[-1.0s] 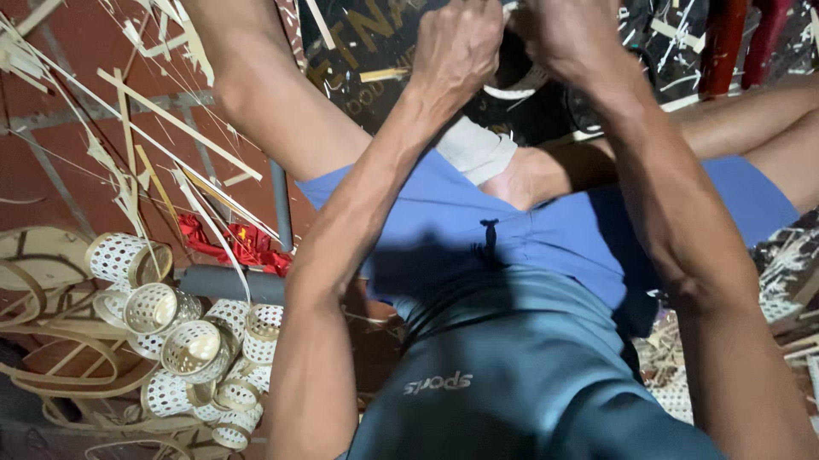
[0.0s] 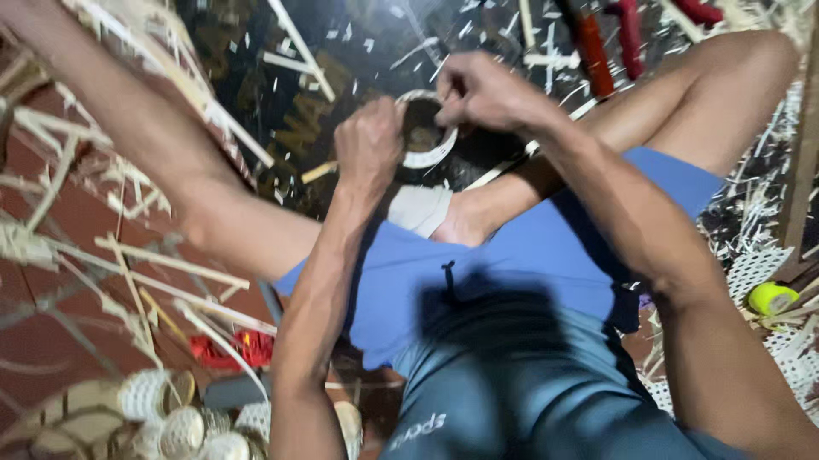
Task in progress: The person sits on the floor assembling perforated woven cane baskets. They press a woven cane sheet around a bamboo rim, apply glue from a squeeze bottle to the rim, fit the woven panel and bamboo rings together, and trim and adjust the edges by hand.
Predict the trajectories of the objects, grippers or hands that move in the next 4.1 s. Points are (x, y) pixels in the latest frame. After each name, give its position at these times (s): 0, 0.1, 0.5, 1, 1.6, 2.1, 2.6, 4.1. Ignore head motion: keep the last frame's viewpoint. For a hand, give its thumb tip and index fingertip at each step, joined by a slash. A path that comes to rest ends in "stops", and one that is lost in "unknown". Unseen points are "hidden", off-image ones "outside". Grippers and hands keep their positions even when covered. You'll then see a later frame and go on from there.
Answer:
woven cane basket with bamboo rim: (422, 129) (420, 130) (416, 112) (405, 110) (403, 101) stops
long thin bamboo strip: (526, 23) (526, 23) (526, 23) hidden hidden hidden outside (527, 76)
left hand: (402, 105)/(390, 118) (398, 108)/(386, 121) (391, 89)/(380, 104) (393, 126)/(382, 117) (395, 104)/(371, 85) (386, 81)/(383, 78) (411, 60)/(410, 28) (351, 107)/(330, 85)
right hand: (441, 121)/(448, 105) (436, 117)/(445, 103) (436, 119)/(447, 101) (436, 106)/(450, 97) (421, 90)/(425, 72) (512, 30)/(506, 12) outside (629, 0)/outside

